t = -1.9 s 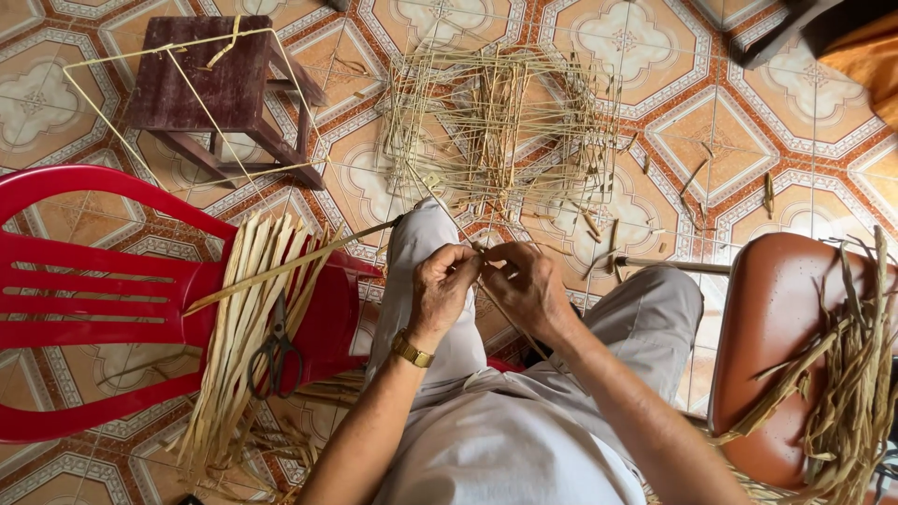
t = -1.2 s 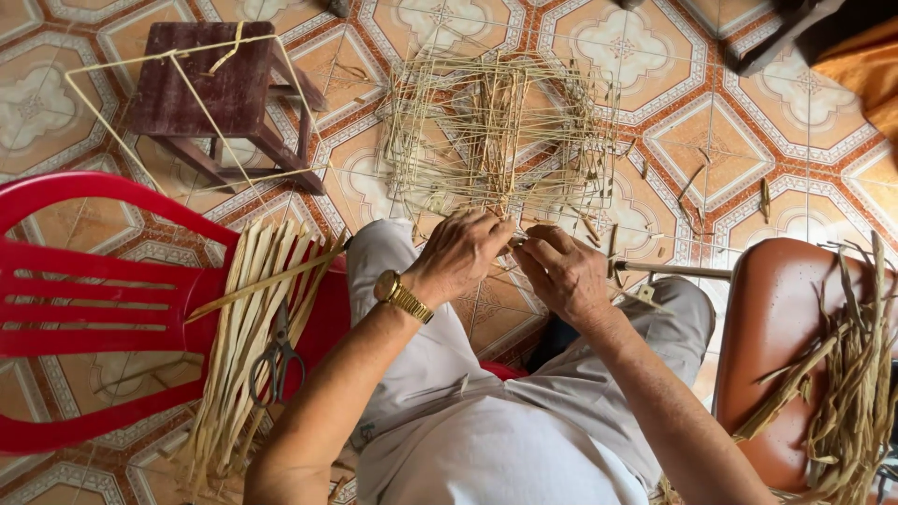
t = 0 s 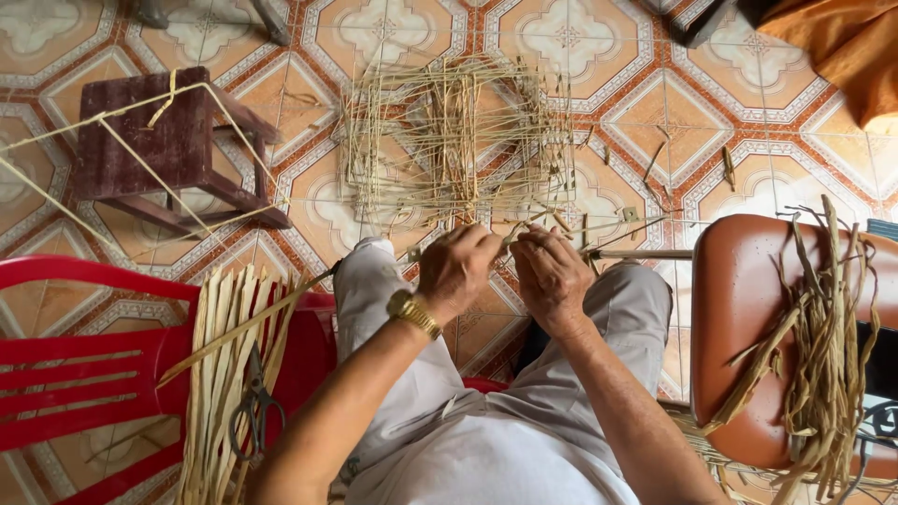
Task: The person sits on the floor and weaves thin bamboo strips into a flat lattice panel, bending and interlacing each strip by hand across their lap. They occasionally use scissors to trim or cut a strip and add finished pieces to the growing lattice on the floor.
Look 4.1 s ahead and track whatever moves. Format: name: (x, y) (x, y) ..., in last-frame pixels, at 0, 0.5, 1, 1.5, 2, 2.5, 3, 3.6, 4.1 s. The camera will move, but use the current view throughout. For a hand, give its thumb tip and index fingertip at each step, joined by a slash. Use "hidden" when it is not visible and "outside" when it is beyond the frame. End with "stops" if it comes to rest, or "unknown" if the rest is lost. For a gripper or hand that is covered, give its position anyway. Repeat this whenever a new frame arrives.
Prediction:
left hand: (494, 243)/(496, 248) (500, 236)/(495, 243) (493, 245)/(492, 245) (499, 243)/(483, 255) (499, 253)/(503, 249) (491, 245)/(486, 251) (509, 256)/(498, 268) (497, 244)/(488, 250) (494, 254)/(489, 260)
right hand: (517, 243)/(518, 241) (512, 249)/(514, 248) (517, 249)/(517, 246) (519, 252)/(522, 251) (519, 246)/(524, 245) (518, 248)/(520, 245) (523, 249)/(527, 250) (524, 247)/(528, 247) (531, 250)/(536, 250)

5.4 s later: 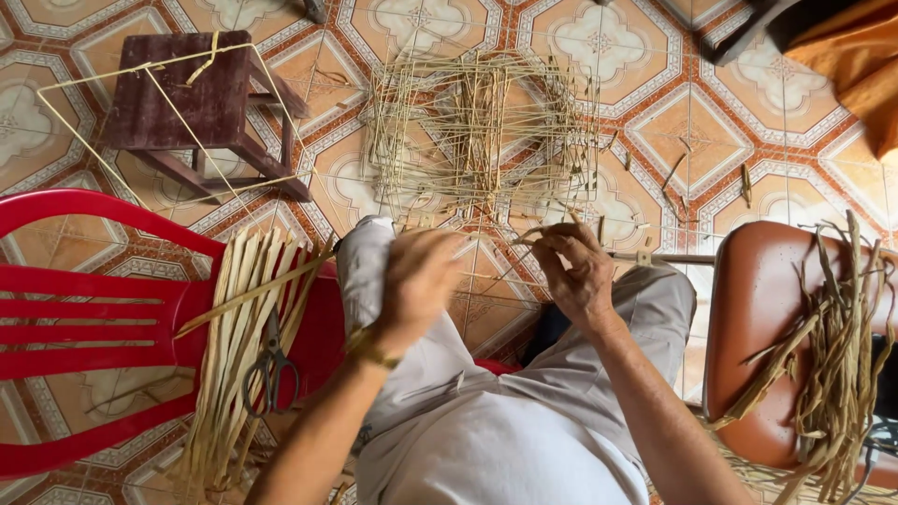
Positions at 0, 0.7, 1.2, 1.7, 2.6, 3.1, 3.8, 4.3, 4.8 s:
black-handled scissors: (272, 353) (268, 352) (272, 367) (262, 407) (480, 304) (482, 299) (458, 294) (488, 281) (432, 233)
rectangular wire frame: (522, 250) (516, 246) (507, 232) (517, 239) (515, 239) (515, 241) (520, 276) (526, 279) (513, 275)
short dried fiber strip: (530, 236) (543, 221) (514, 203) (528, 213) (523, 226) (528, 224) (537, 256) (537, 257) hidden
left hand: (459, 261)/(454, 237) (284, 384)/(269, 383) (283, 396)/(270, 398) (300, 411)/(260, 389) (483, 340)/(502, 320) (487, 334)/(504, 315) (424, 333)/(436, 284) (438, 299)/(458, 259) (410, 269)/(425, 237)
right hand: (539, 245)/(540, 244) (529, 265)/(546, 255) (513, 214)/(524, 195) (524, 230)/(527, 221) (524, 236)/(526, 233) (525, 238)/(529, 236) (553, 260)/(552, 257) (550, 256)/(547, 254) (562, 265)/(577, 228)

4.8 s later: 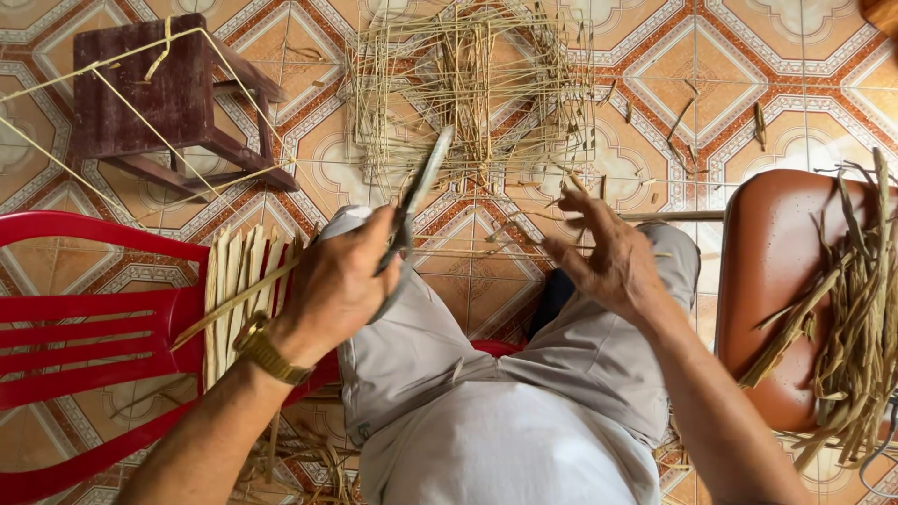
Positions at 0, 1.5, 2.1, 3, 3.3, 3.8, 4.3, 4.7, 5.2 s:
black-handled scissors: (403, 217) (282, 343) (290, 303) (25, 70) (50, 56) (89, 9) outside outside outside
rectangular wire frame: (502, 251) (624, 103) (603, 27) hidden hidden hidden hidden hidden hidden
rectangular wire frame: (147, 125) (147, 125) (147, 125) (89, 75) (102, 71) (98, 24) (357, 21) (451, 33) (447, 64)
left hand: (391, 256)/(403, 221) (314, 343)/(300, 347) (308, 331)/(278, 305) (82, 77)/(27, 72) (96, 58)/(68, 62) outside outside outside (392, 12)/(393, 3)
right hand: (553, 236)/(566, 194) (725, 80)/(718, 71) (691, 16)/(680, 24) (620, 127)/(619, 133) (601, 165)/(599, 167) (514, 129)/(513, 115) (392, 37)/(408, 5) (517, 74)/(479, 97) (567, 136)/(625, 71)

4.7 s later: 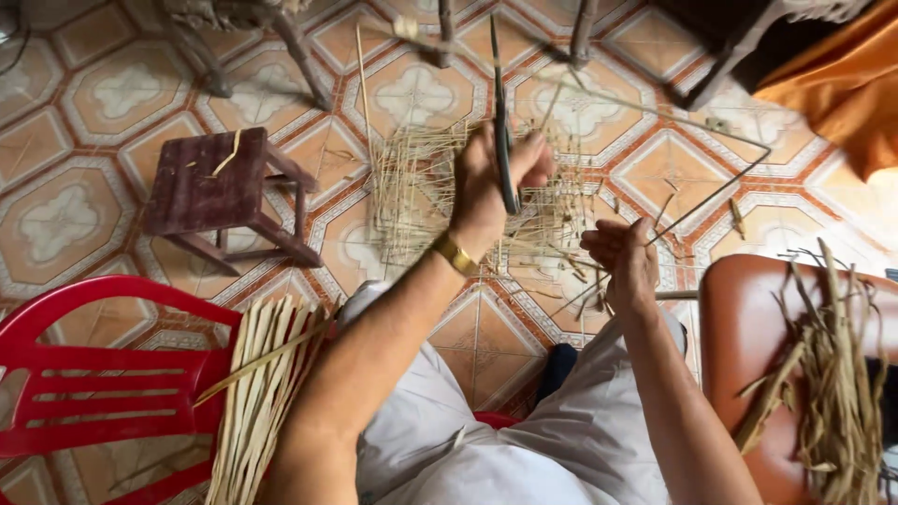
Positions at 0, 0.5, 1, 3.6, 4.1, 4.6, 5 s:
black-handled scissors: (501, 119) (565, 176) (588, 253) (608, 432) (460, 411) (336, 384) (382, 404)
rectangular wire frame: (589, 168) (601, 215) (645, 251) hidden (755, 334) (593, 360) (600, 359)
left hand: (535, 135)/(523, 133) (578, 187)/(570, 167) (607, 243)/(597, 230) (559, 419)/(568, 387) (453, 380)/(430, 353) (337, 394)/(317, 379) (400, 389)/(395, 374)
right hand: (648, 220)/(600, 224) (696, 298)/(767, 253) (709, 237)/(667, 221) unknown

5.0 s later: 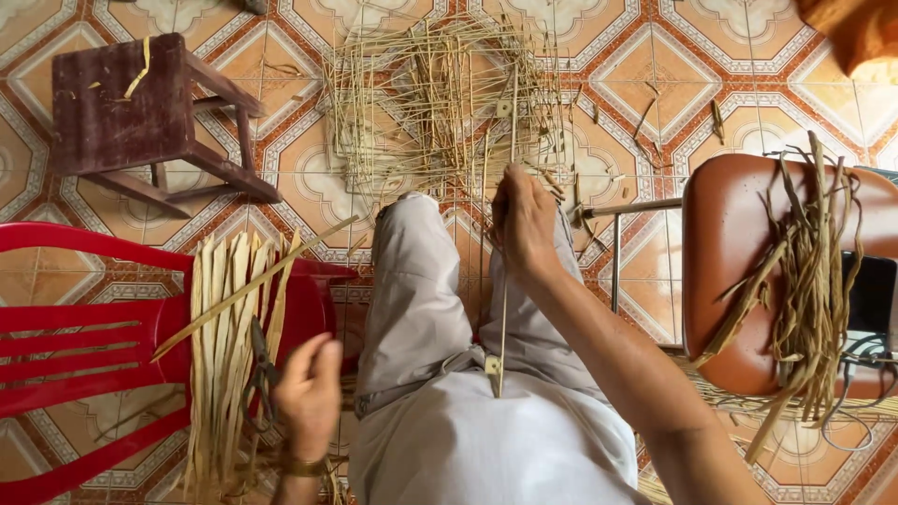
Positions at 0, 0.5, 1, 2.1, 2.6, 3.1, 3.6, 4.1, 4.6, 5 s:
rectangular wire frame: (505, 238) (440, 221) (473, 201) (519, 257) (519, 257) (519, 257) (519, 257) (519, 257) (519, 257) (519, 237)
long dried fiber strip: hidden hidden (812, 294) (830, 220) (543, 212) (505, 215) (494, 236) (453, 221) (471, 228) (483, 233)
left hand: (337, 351)/(330, 340) (466, 346)/(459, 327) (468, 335)/(460, 316) (425, 281)/(419, 260) (521, 170)/(535, 179) (518, 216)/(536, 230) (417, 132)/(435, 139) (338, 76)/(366, 90) unknown
right hand: (513, 165)/(505, 201) (569, 219)/(557, 208) (815, 272)/(819, 268) (829, 212)/(827, 208) (572, 252)/(566, 260) (540, 267)/(535, 281) (538, 296)/(533, 309) (543, 312)/(541, 331) (592, 279)/(582, 284) (513, 224)/(499, 213)

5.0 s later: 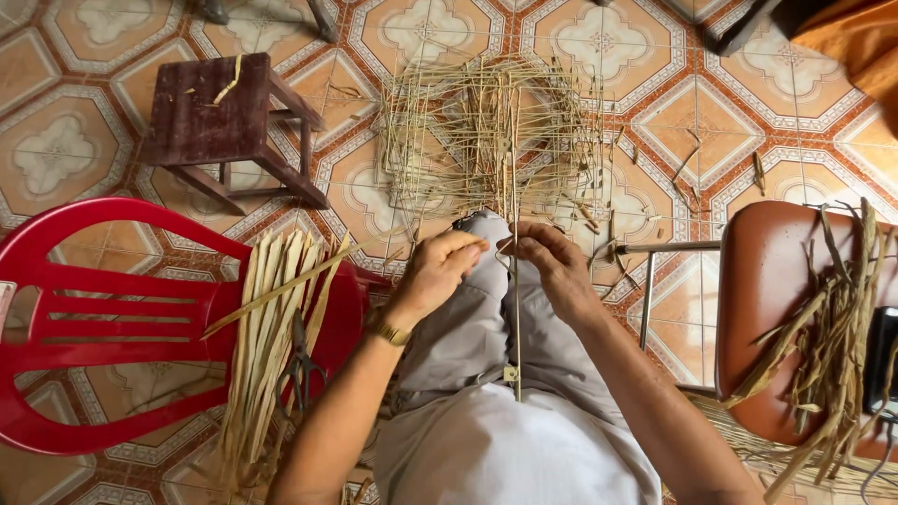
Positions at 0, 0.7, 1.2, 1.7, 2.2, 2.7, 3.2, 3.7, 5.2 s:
rectangular wire frame: (515, 245) (525, 234) (525, 242) (540, 235) (562, 219) (549, 230) (548, 226) (543, 224) (530, 221)
long dried fiber strip: (494, 247) (512, 240) (519, 242) (497, 242) (529, 313) (527, 356) (532, 360) (543, 350) (497, 239)
left hand: (474, 248)/(483, 246) (508, 242)/(512, 241) (514, 244)/(518, 241) (490, 238)/(471, 254) (530, 365)/(526, 354) (519, 272)/(528, 271) (525, 270)/(532, 268) (531, 266)/(532, 260) (496, 248)/(508, 263)
right hand: (525, 241)/(513, 229) (545, 228)/(531, 233) (553, 232)/(539, 234) (527, 243)/(524, 244) (530, 253)/(529, 243) (530, 260)/(537, 248) (531, 261)/(537, 249) (545, 249)/(548, 253) (535, 244)/(534, 254)

